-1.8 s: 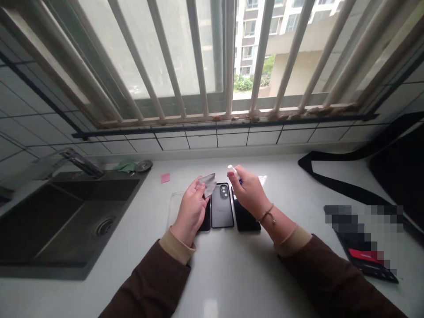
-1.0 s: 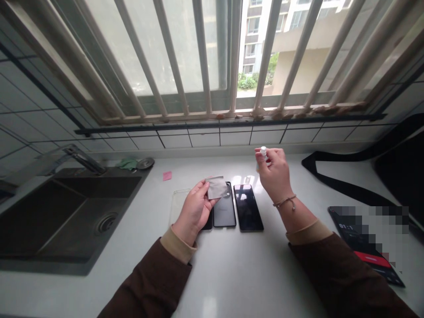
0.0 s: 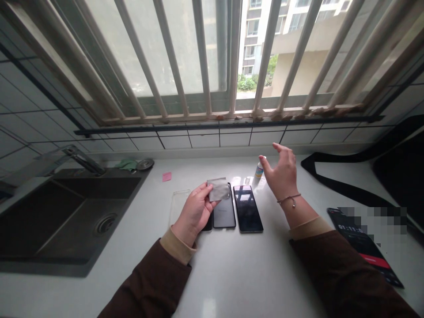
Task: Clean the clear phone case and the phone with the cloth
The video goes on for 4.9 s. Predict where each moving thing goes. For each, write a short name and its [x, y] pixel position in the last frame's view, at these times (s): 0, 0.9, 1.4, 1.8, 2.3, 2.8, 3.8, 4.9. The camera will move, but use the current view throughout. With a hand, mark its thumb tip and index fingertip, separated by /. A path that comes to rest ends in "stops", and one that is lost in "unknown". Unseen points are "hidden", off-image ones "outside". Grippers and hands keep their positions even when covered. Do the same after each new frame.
gray cleaning cloth: [218, 189] [227, 179] [227, 181] [220, 200] [237, 169] [217, 182] [215, 184] [218, 191]
clear phone case: [178, 208] [183, 211] [176, 195] [201, 193] [212, 198] [218, 205] [220, 208] [222, 209]
left hand: [214, 186]/[215, 184] [178, 194]/[173, 196] [167, 189]/[164, 186] [206, 183]/[205, 186] [210, 187]/[216, 184] [206, 184]/[226, 182] [208, 184]/[228, 183] [211, 185]/[222, 179]
right hand: [263, 156]/[272, 145] [229, 170]/[230, 179] [229, 170]/[230, 177] [223, 188]/[222, 194] [238, 165]/[235, 164] [217, 195]/[210, 185] [210, 200]/[205, 190] [223, 194]/[221, 197]

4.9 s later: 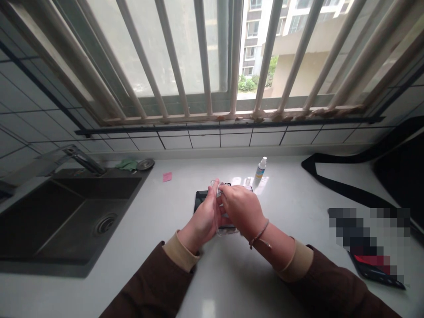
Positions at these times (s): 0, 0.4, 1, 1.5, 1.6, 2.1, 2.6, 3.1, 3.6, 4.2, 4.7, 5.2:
gray cleaning cloth: [219, 192] [217, 191] [216, 194] [237, 174] [233, 177] [209, 206] [208, 218] [211, 225] [215, 225] [236, 216] [220, 194] [220, 219]
clear phone case: [223, 209] [223, 210] [221, 208] [218, 204] [221, 206] [209, 200] [209, 201] [214, 206] [215, 205] [220, 211] [221, 209] [218, 205]
left hand: [212, 185]/[223, 179] [212, 186]/[231, 186] [207, 184]/[224, 181] [203, 182]/[219, 181] [208, 183]/[226, 182] [199, 183]/[216, 182] [201, 183]/[215, 182] [209, 185]/[222, 186] [207, 184]/[219, 184] [212, 186]/[228, 188] [212, 185]/[230, 190] [206, 185]/[219, 184]
right hand: [224, 195]/[222, 197] [221, 190]/[216, 189] [222, 198]/[216, 199] [237, 171]/[233, 172] [233, 177]/[227, 173] [219, 209]/[208, 209] [216, 221]/[210, 224] [221, 223]/[213, 231] [224, 221]/[216, 230] [235, 206]/[235, 213] [227, 199]/[223, 199] [230, 220]/[224, 222]

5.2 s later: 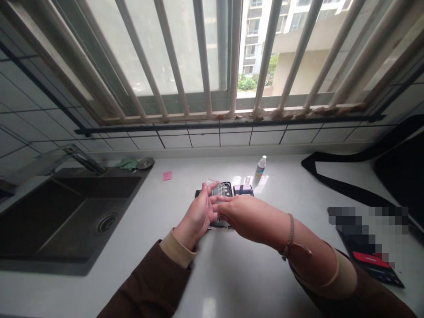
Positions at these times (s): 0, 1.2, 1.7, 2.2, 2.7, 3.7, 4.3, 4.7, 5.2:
gray cleaning cloth: [219, 217] [223, 203] [232, 212] [224, 183] [244, 172] [231, 181] [218, 194] [219, 206] [217, 195]
clear phone case: [217, 204] [220, 205] [220, 215] [216, 220] [212, 213] [215, 203] [200, 194] [194, 191] [201, 195]
left hand: [205, 183]/[218, 183] [209, 184]/[222, 185] [215, 186]/[232, 191] [216, 189]/[240, 202] [214, 186]/[235, 196] [208, 183]/[225, 183] [187, 180]/[202, 176] [178, 177]/[193, 175] [186, 176]/[204, 171]
right hand: [228, 218]/[223, 220] [231, 207]/[227, 207] [230, 198]/[229, 205] [228, 180]/[223, 182] [246, 166]/[243, 170] [230, 182]/[224, 181] [220, 191]/[215, 193] [219, 198]/[218, 205] [218, 187]/[212, 193]

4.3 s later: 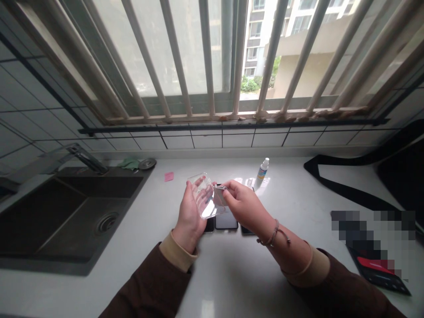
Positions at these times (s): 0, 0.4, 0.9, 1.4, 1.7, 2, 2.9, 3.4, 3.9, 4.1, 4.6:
gray cleaning cloth: [221, 195] [221, 208] [220, 196] [214, 203] [211, 205] [207, 213] [229, 182] [227, 190] [230, 195] [236, 183] [228, 193]
clear phone case: [203, 195] [197, 192] [204, 196] [187, 187] [183, 190] [177, 188] [218, 214] [215, 218] [217, 225] [214, 203] [205, 192]
left hand: [190, 181]/[204, 177] [181, 178]/[196, 176] [190, 177]/[207, 172] [164, 181]/[182, 168] [169, 199]/[180, 170] [167, 197]/[168, 168] [215, 184]/[226, 198] [218, 187]/[228, 203] [222, 192]/[234, 212] [213, 185]/[228, 195] [206, 183]/[206, 174]
right hand: [223, 192]/[218, 194] [222, 200]/[221, 207] [221, 188]/[215, 194] [213, 195]/[211, 202] [212, 196]/[207, 200] [208, 202]/[202, 207] [234, 182]/[227, 187] [231, 184]/[229, 194] [230, 187]/[233, 198] [237, 175]/[235, 184] [229, 186]/[227, 194]

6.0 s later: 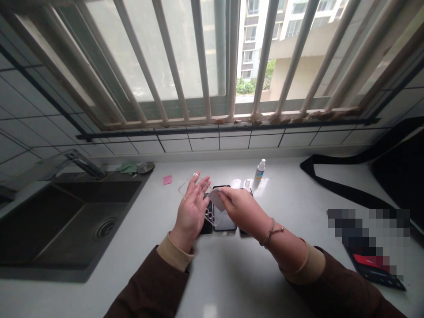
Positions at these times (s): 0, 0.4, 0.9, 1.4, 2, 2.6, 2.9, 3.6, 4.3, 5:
gray cleaning cloth: [217, 198] [220, 202] [224, 192] [224, 187] [242, 174] [239, 174] [236, 178] [222, 182] [195, 224] [216, 194]
clear phone case: [199, 200] [198, 196] [202, 190] [202, 187] [206, 204] [211, 206] [211, 206] [215, 209] [213, 208] [212, 207]
left hand: [199, 184]/[200, 172] [194, 182]/[199, 171] [190, 181]/[209, 177] [201, 182]/[229, 189] [205, 185]/[224, 183] [211, 187]/[228, 186] [210, 187]/[225, 184] [213, 189]/[229, 185] unknown
right hand: [220, 194]/[219, 203] [220, 189]/[221, 202] [226, 182]/[221, 188] [233, 194]/[219, 185] [244, 166]/[238, 166] [240, 166]/[237, 170] [237, 170]/[234, 174] [228, 185]/[218, 179] [208, 222]/[193, 226] [221, 195]/[209, 193]

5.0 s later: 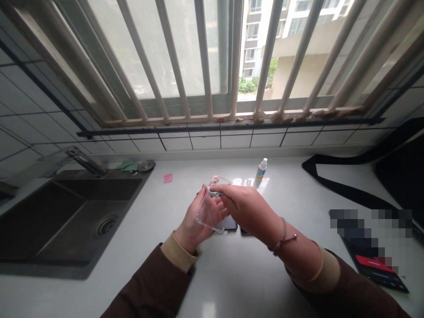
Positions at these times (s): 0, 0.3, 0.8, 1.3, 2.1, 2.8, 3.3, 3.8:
gray cleaning cloth: [217, 193] [197, 223] [233, 179] [204, 241] [207, 229] [220, 194] [209, 219] [222, 197]
clear phone case: [213, 206] [210, 196] [215, 204] [210, 200] [206, 196] [207, 201] [202, 191] [201, 192]
left hand: [209, 185]/[223, 179] [206, 183]/[224, 184] [209, 185]/[224, 183] [206, 183]/[225, 187] [199, 181]/[211, 175] [205, 182]/[217, 176] [194, 180]/[206, 174] [196, 178]/[202, 172]
right hand: [222, 194]/[210, 192] [211, 220]/[196, 223] [235, 179]/[224, 174] [218, 233]/[201, 238] [220, 222]/[205, 226] [227, 197]/[216, 195] [214, 213]/[204, 216] [224, 186]/[219, 190]

